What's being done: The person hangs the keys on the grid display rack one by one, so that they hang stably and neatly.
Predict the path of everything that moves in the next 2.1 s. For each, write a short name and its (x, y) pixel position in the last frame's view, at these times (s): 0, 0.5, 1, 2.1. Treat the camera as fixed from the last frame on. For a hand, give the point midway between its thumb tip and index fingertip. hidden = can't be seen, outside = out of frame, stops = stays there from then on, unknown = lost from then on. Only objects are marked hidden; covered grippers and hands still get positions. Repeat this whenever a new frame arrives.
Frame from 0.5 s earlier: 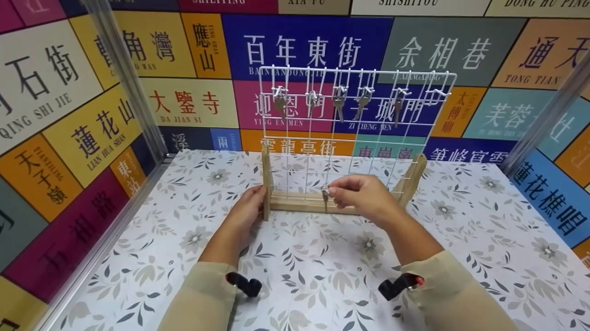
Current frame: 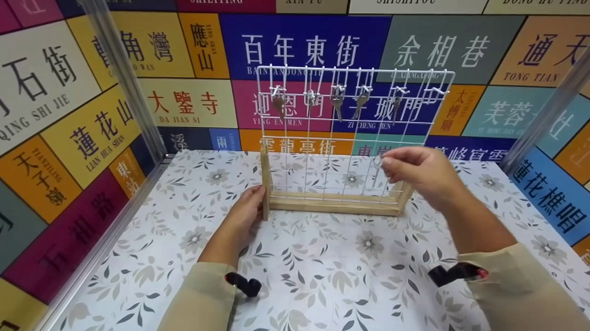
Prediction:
small metal key on a ring: (378, 168) (436, 121) (445, 110) (431, 107)
right hand: (387, 157) (449, 107) (458, 93) (449, 110)

